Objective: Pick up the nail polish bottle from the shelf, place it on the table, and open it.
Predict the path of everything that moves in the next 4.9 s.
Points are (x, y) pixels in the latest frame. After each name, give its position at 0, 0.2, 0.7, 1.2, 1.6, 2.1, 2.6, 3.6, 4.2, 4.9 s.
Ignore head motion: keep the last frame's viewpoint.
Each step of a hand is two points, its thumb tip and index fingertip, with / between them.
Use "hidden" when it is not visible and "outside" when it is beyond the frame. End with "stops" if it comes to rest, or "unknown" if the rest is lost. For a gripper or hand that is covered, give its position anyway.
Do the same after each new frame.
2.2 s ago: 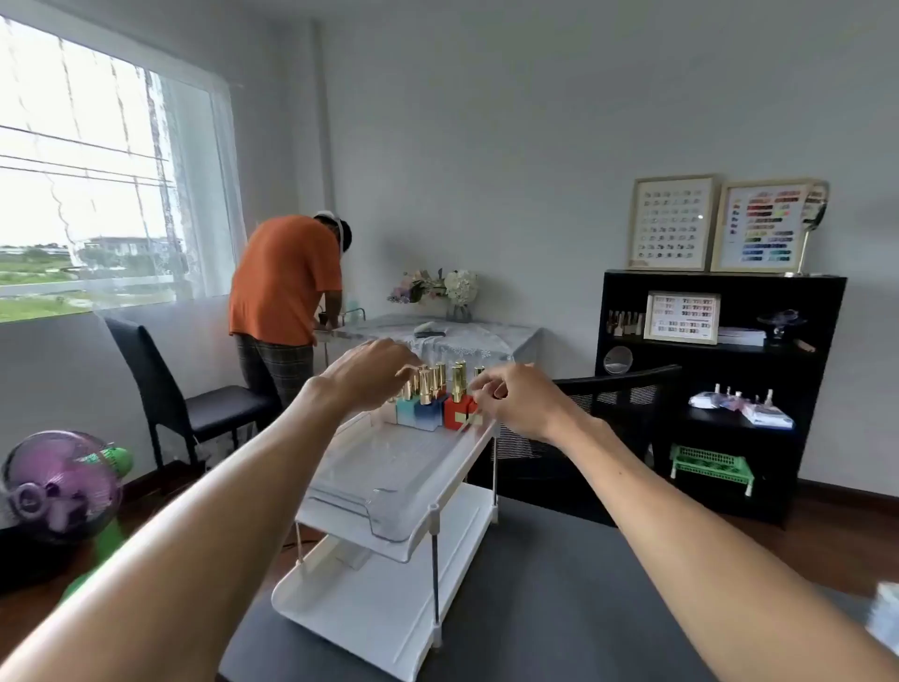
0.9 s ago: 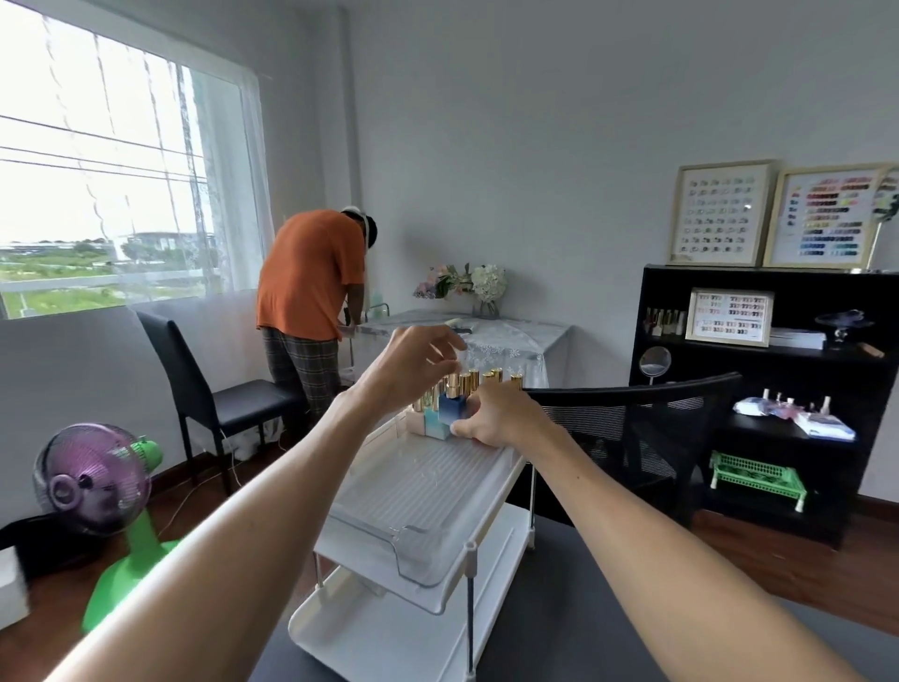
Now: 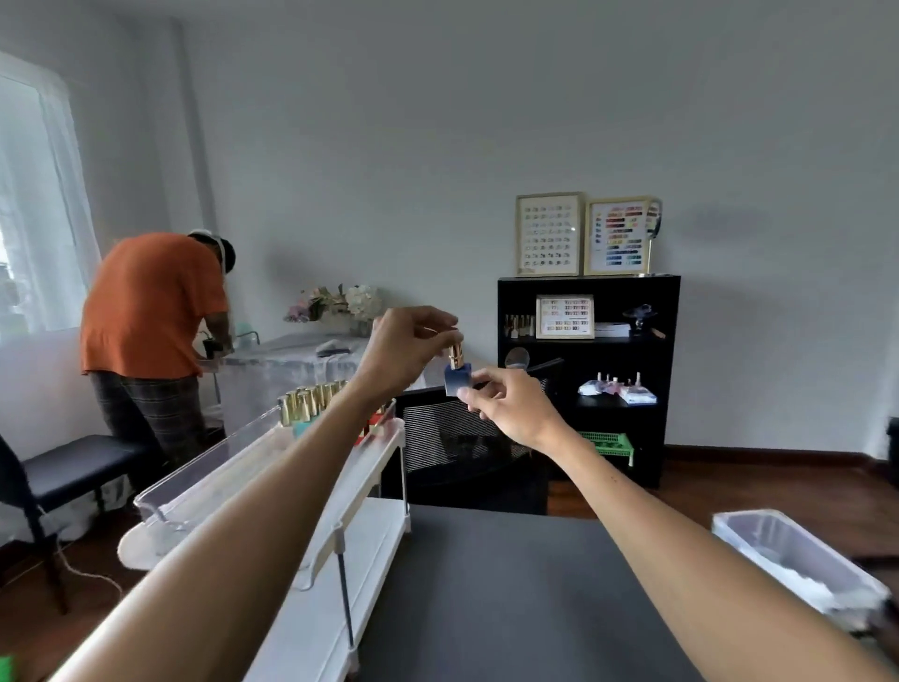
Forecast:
blue square nail polish bottle: (458, 380) (513, 421) (572, 558) (576, 570) stops
gold nail polish cap with brush: (455, 353) (514, 397) (575, 538) (581, 545) (580, 545) (579, 545) (577, 544) (577, 541) (578, 542) (551, 517)
left hand: (459, 336)/(454, 325) (515, 384)/(514, 369) (575, 524)/(577, 508) (579, 530)/(584, 518) (583, 532)/(579, 524) (575, 539)/(579, 519) (569, 536)/(577, 516) (594, 537)/(579, 525) (575, 532)/(583, 508) (544, 511)/(540, 499)
right hand: (458, 392)/(461, 390) (513, 433)/(513, 429) (568, 567)/(573, 562) (575, 573)/(580, 563) stops

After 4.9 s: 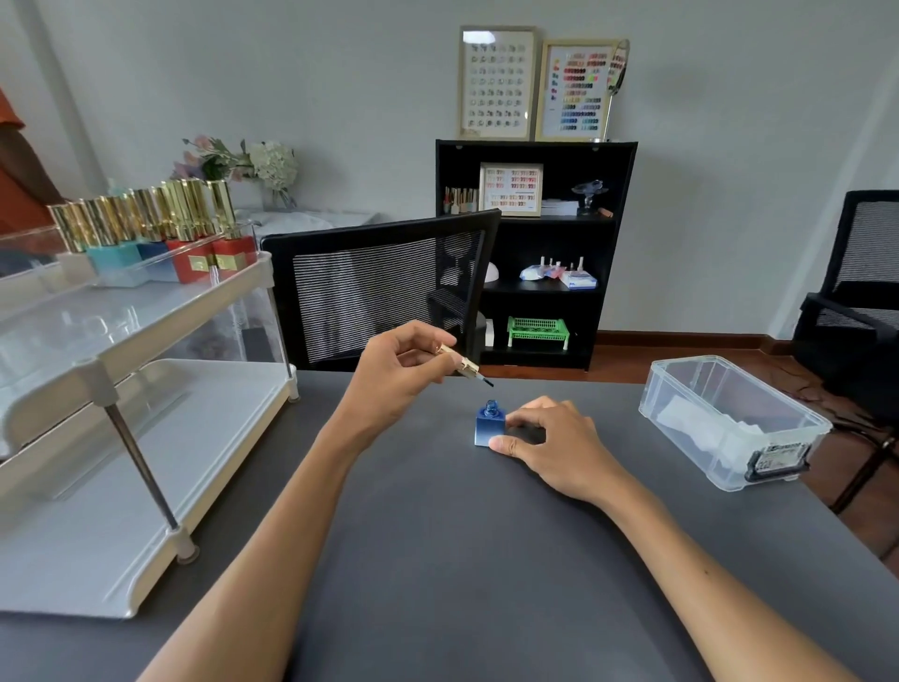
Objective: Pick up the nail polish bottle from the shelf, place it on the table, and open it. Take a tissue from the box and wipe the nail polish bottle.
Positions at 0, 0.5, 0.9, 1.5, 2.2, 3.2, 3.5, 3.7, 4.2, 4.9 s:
blue square nail polish bottle: (490, 429) (490, 428) (491, 428) (490, 428) (491, 427) (518, 433) (522, 433) (528, 436) (581, 449) (582, 449)
gold nail polish cap with brush: (461, 361) (436, 358) (426, 372) (426, 392) stops
left hand: (456, 360)/(453, 348) (426, 375)/(433, 355) (429, 382)/(426, 370) (430, 399)/(429, 400) (436, 414)/(431, 407) (501, 446)/(497, 411) (522, 443)/(515, 430) (527, 444)/(517, 431) (580, 460)/(574, 442) (581, 460)/(574, 444)
right hand: (490, 431)/(498, 418) (491, 431)/(498, 416) (491, 432)/(500, 418) (491, 433)/(501, 416) (492, 433)/(500, 416) (518, 445)/(522, 426) (529, 446)/(529, 426) (555, 444)/(545, 415) (734, 366)/(719, 384) (726, 420)/(684, 406)

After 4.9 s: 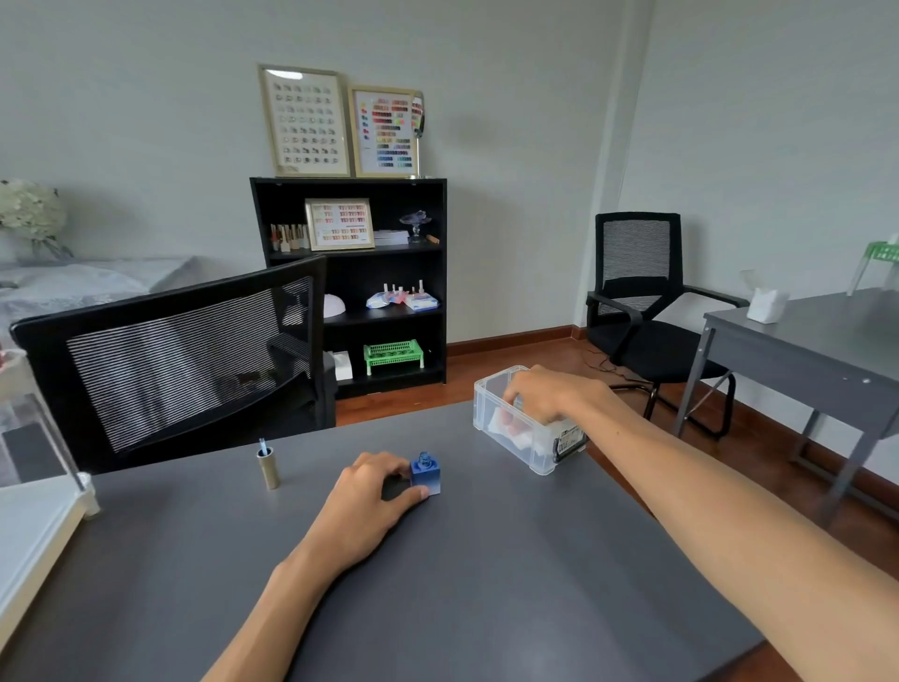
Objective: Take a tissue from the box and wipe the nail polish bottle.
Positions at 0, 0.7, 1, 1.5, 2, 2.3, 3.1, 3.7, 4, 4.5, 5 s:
small white tissue: hidden (529, 405) (521, 384) (535, 323) (442, 430) (450, 446) (450, 461) (450, 449) (448, 446) (443, 464) (438, 460)
right hand: (532, 418)/(503, 413) (521, 384)/(507, 385) (516, 363)/(509, 368) (539, 301)/(532, 302) (453, 408)/(438, 408) (462, 427)/(452, 427) (454, 452)/(450, 460) (456, 443)/(443, 425) (449, 445)/(433, 441) (452, 458)/(425, 448) (440, 452)/(431, 445)

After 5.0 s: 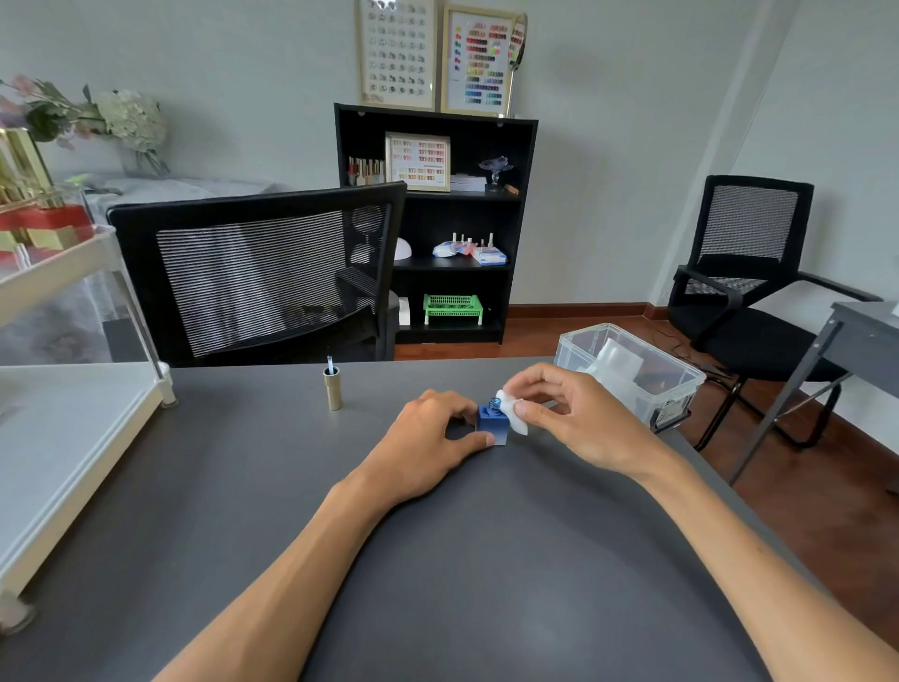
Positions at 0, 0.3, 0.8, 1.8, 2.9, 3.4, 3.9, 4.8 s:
small white tissue: (511, 411) (512, 410) (513, 406) (514, 413) (512, 417) (509, 411) (504, 417) (494, 402)
left hand: (493, 432)/(483, 423) (493, 430)/(483, 420) (495, 433)/(485, 424) (499, 430)/(484, 425) (500, 432)/(479, 436) (502, 450)/(491, 414) stops
right hand: (515, 403)/(506, 394) (511, 398)/(499, 394) (513, 394)/(502, 391) (514, 397)/(506, 400) (515, 400)/(505, 404) (512, 400)/(499, 399) (505, 403)/(493, 407) (496, 392)/(484, 393)

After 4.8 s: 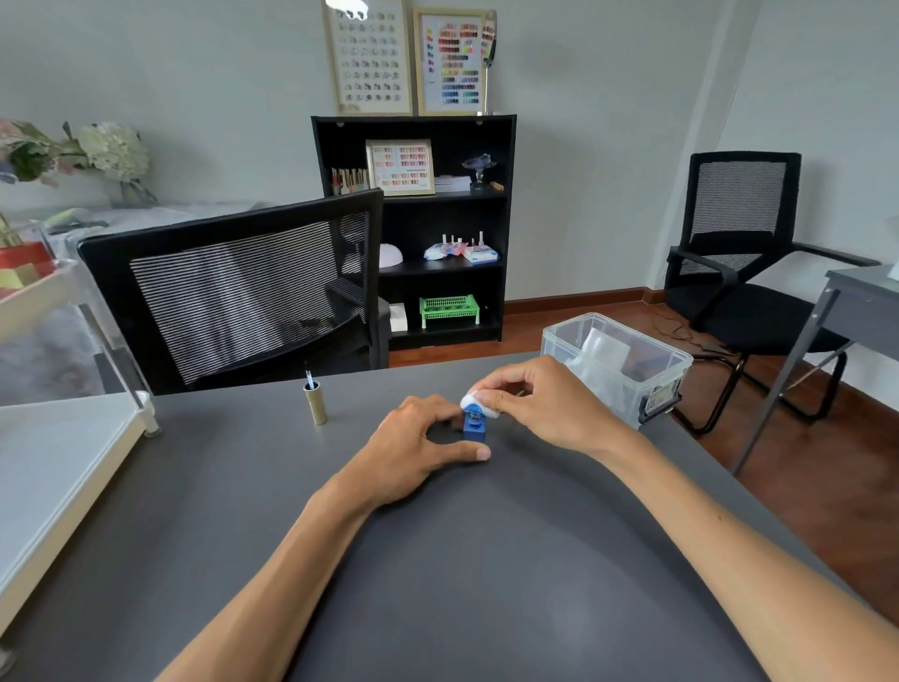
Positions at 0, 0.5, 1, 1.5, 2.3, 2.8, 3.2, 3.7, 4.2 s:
left hand: (489, 445)/(476, 436) (493, 445)/(488, 427) (501, 445)/(441, 451) (472, 447)/(478, 426) (484, 443)/(468, 437) (487, 442)/(463, 441) (486, 442)/(460, 443) (486, 442)/(472, 431) (488, 444)/(459, 447)
right hand: (478, 392)/(467, 395) (488, 395)/(479, 402) (491, 397)/(483, 404) (486, 398)/(474, 403) (486, 394)/(475, 403) (489, 399)/(482, 415) (492, 401)/(484, 416) (481, 391)/(471, 393) (488, 396)/(479, 396)

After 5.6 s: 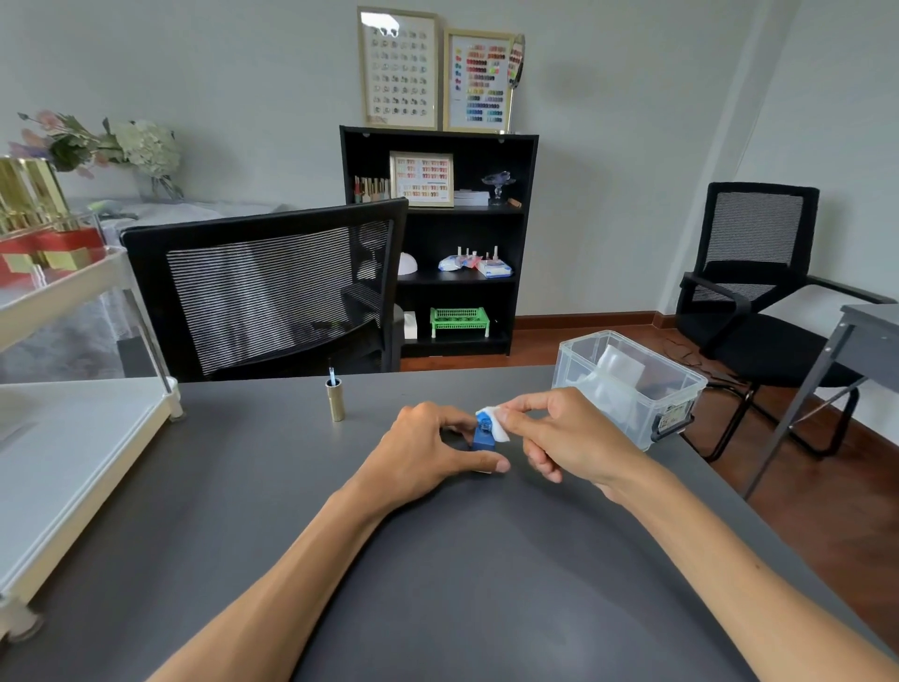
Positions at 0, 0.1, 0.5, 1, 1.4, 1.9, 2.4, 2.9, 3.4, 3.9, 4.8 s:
blue square nail polish bottle: (483, 439) (483, 438) (484, 439) (485, 438) (485, 441) (493, 456) (496, 458) (494, 455) stops
small white tissue: (493, 422) (493, 424) (484, 415) (499, 426) (518, 418) (518, 435) (517, 440) (510, 440) (513, 427) (504, 435) (513, 435)
left hand: (511, 463)/(488, 442) (512, 462)/(491, 437) (511, 462)/(485, 455) (513, 463)/(488, 445) (512, 469)/(489, 444) (474, 461)/(494, 443) (497, 465)/(498, 447) stops
right hand: (498, 408)/(489, 412) (499, 408)/(493, 415) (490, 403)/(480, 405) (503, 415)/(498, 424) (527, 416)/(508, 421) (521, 427)/(505, 442) (514, 428)/(514, 446) (509, 427)/(510, 440) (513, 418)/(512, 428) (508, 426)/(510, 440) (514, 423)/(515, 437)

